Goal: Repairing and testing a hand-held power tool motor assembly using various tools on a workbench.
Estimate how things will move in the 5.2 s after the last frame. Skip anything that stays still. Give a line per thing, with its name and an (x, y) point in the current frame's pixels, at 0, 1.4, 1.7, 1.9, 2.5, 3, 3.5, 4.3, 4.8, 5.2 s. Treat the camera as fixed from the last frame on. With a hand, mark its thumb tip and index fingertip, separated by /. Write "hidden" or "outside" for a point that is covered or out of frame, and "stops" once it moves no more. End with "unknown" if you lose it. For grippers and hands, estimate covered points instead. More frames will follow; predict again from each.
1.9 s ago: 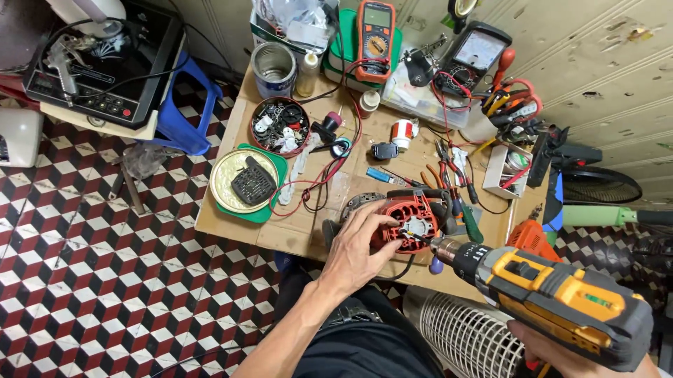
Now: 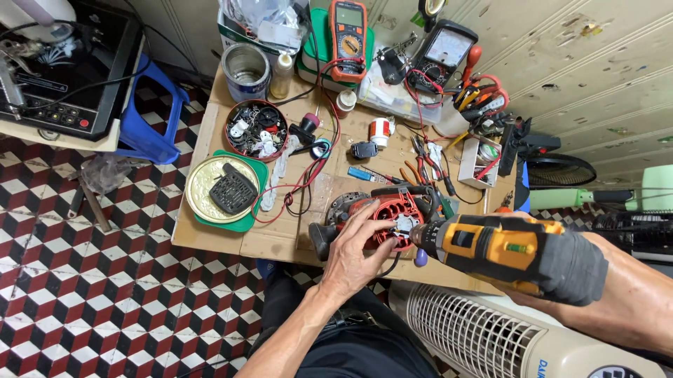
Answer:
red electric router with black handles: (384, 220) (383, 210) (383, 210) (383, 210) (373, 214) (362, 213) stops
yellow and black cordless drill: (510, 252) hidden (523, 250) (534, 278) (479, 224) (457, 211) (476, 208) stops
left hand: (394, 245)/(391, 221) (203, 179)/(198, 173) (208, 176)/(208, 168) (202, 182)/(204, 177) (423, 244)/(401, 203) (414, 235)/(398, 204) (410, 235)/(400, 212) (419, 241)/(418, 230) (394, 234)/(388, 222) (388, 230)/(385, 215)

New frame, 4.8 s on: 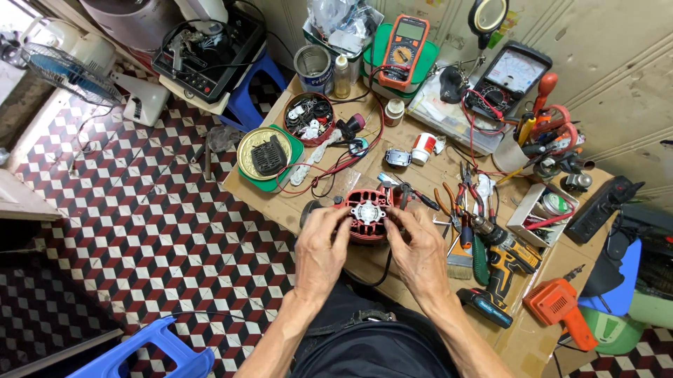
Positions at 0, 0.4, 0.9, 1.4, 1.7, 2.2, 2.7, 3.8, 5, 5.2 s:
left hand: (346, 222)/(344, 208) (346, 218)/(347, 203) (350, 219)/(352, 208) (352, 219)/(354, 209) (349, 218)/(352, 208) (350, 223)/(353, 211) (357, 236)/(355, 217) (373, 229)/(378, 203) (365, 231)/(369, 206) (366, 228)/(368, 205)
right hand: (386, 226)/(390, 207) (384, 224)/(387, 207) (386, 221)/(389, 211) (388, 220)/(391, 211) (388, 222)/(392, 214) (389, 224)/(392, 214) (395, 233)/(394, 220) (461, 279)/(459, 274) (434, 185)/(432, 187) (483, 192)/(485, 195)

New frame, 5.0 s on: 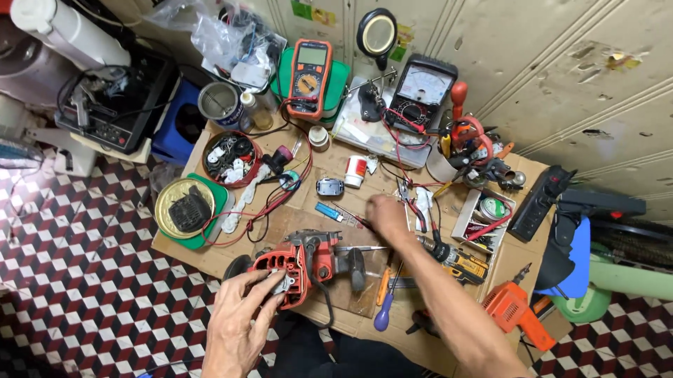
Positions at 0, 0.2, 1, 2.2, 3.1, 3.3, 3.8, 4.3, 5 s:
red electric router with black handles: (298, 268) (296, 263) (296, 275) (282, 290) (282, 285) (284, 285) (283, 284) (288, 280) (289, 282)
slim metal screwdriver: hidden hidden hidden (315, 313) (316, 309) (317, 310) (329, 307) stops
left hand: (279, 300)/(278, 272) (280, 296)/(277, 272) (286, 298)/(267, 268) (279, 305)/(281, 276) (280, 304)/(282, 274) (280, 303)/(283, 275) (282, 305)/(285, 272) (286, 301)/(292, 273) (286, 304)/(291, 272)
right hand: (373, 205)/(372, 207) (425, 200)/(429, 202) (449, 217)/(452, 215) (320, 330)/(316, 309) (319, 329)/(317, 309) (320, 329)/(323, 306) (330, 326)/(333, 305) stops

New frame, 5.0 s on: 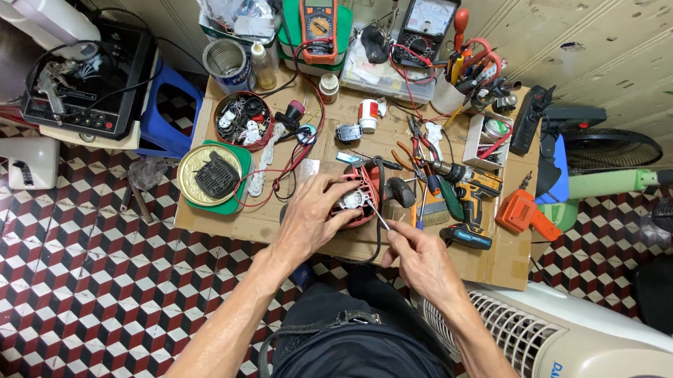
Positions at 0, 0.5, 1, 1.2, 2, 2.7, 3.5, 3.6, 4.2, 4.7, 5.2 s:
red electric router with black handles: (357, 195) (354, 198) (354, 200) (352, 199) (352, 199) (349, 201) (350, 200) (346, 202) stops
slim metal screwdriver: (383, 222) (376, 221) (373, 220) (371, 220) (372, 221) (372, 221) (374, 221) (372, 223) (372, 222) (385, 225) (384, 205)
left hand: (357, 217)/(359, 186) (352, 213)/(351, 184) (351, 213)/(348, 184) (351, 213)/(348, 185) (350, 216)/(344, 175) (346, 219)/(332, 170) (346, 220)/(336, 173) (345, 221)/(335, 173) (344, 221)/(333, 176) (343, 222)/(327, 178) (341, 222)/(326, 192)
right hand: (392, 233)/(384, 222) (383, 236)/(376, 224) (378, 232)/(368, 222) (378, 232)/(365, 227) (379, 232)/(367, 225) (376, 232)/(365, 226) (379, 235)/(375, 223) (380, 235)/(375, 225) (378, 234)/(373, 224) (398, 239)/(397, 257) (369, 210)/(371, 196)

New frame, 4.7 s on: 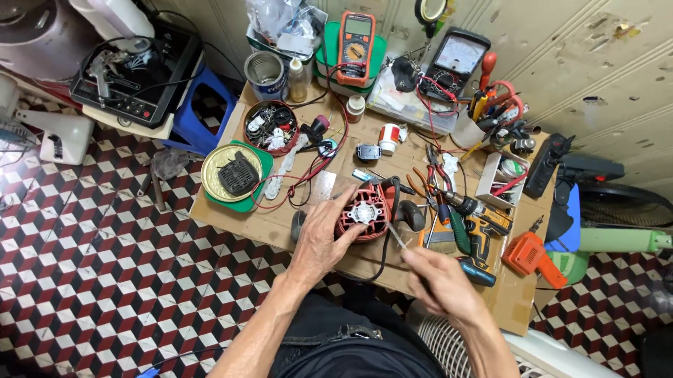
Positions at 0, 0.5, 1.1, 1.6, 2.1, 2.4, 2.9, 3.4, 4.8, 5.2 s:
red electric router with black handles: (364, 211) (366, 208) (366, 209) (365, 212) (362, 209) (351, 209) (346, 213) (351, 210) (366, 211) (368, 202)
slim metal screwdriver: (400, 240) (403, 221) (398, 206) (398, 205) (411, 204) (385, 200) (393, 197) (419, 206) (420, 206) (430, 204)
left hand: (362, 231)/(353, 186) (359, 230)/(350, 200) (348, 219)/(349, 206) (348, 221)/(348, 205) (359, 240)/(338, 190) (360, 233)/(342, 187) (355, 235)/(344, 192) (359, 231)/(346, 192) (347, 224)/(347, 209) (367, 216)/(350, 187)
right hand: (411, 257)/(408, 274) (388, 223)/(391, 210) (386, 214)/(384, 204) (386, 213)/(382, 204) (405, 213)/(405, 204) (387, 203)/(390, 200) (380, 203)/(377, 193) (386, 200)/(380, 188) (409, 220)/(402, 218) (426, 211)/(418, 224)

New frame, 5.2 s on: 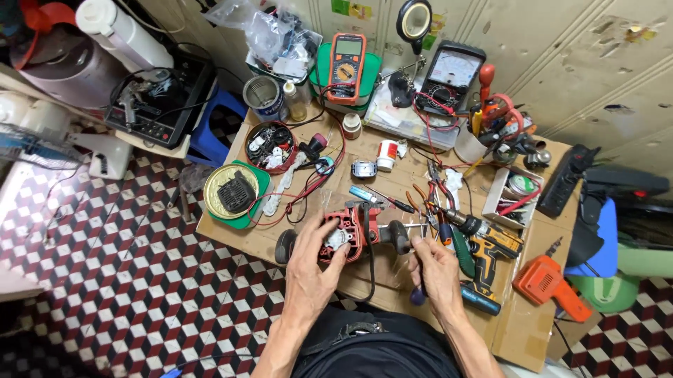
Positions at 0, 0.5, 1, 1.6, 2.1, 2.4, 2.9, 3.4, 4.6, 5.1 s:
red electric router with black handles: (345, 233) (348, 235) (346, 236) (341, 239) (341, 241) (340, 242) (340, 247) (337, 244) (309, 234) (309, 234)
slim metal screwdriver: (422, 231) (408, 228) (401, 237) (398, 198) (382, 189) (382, 189) (385, 188) (377, 203) (241, 216) hidden
left hand: (343, 247)/(327, 218) (346, 245)/(335, 229) (361, 248)/(317, 220) (347, 246)/(310, 218) (331, 208)/(343, 193) (324, 208)/(337, 196) (336, 270)/(321, 232) (345, 254)/(332, 225) (204, 199)/(203, 193) (211, 197)/(212, 188)
right hand: (417, 238)/(409, 252) (407, 241)/(407, 257) (400, 251)/(394, 256) (392, 213)/(385, 217) (377, 206)/(369, 206) (377, 203)/(369, 204) (381, 202)/(373, 205) (364, 217)/(367, 205) (230, 232)/(249, 207) (212, 215)/(236, 176)

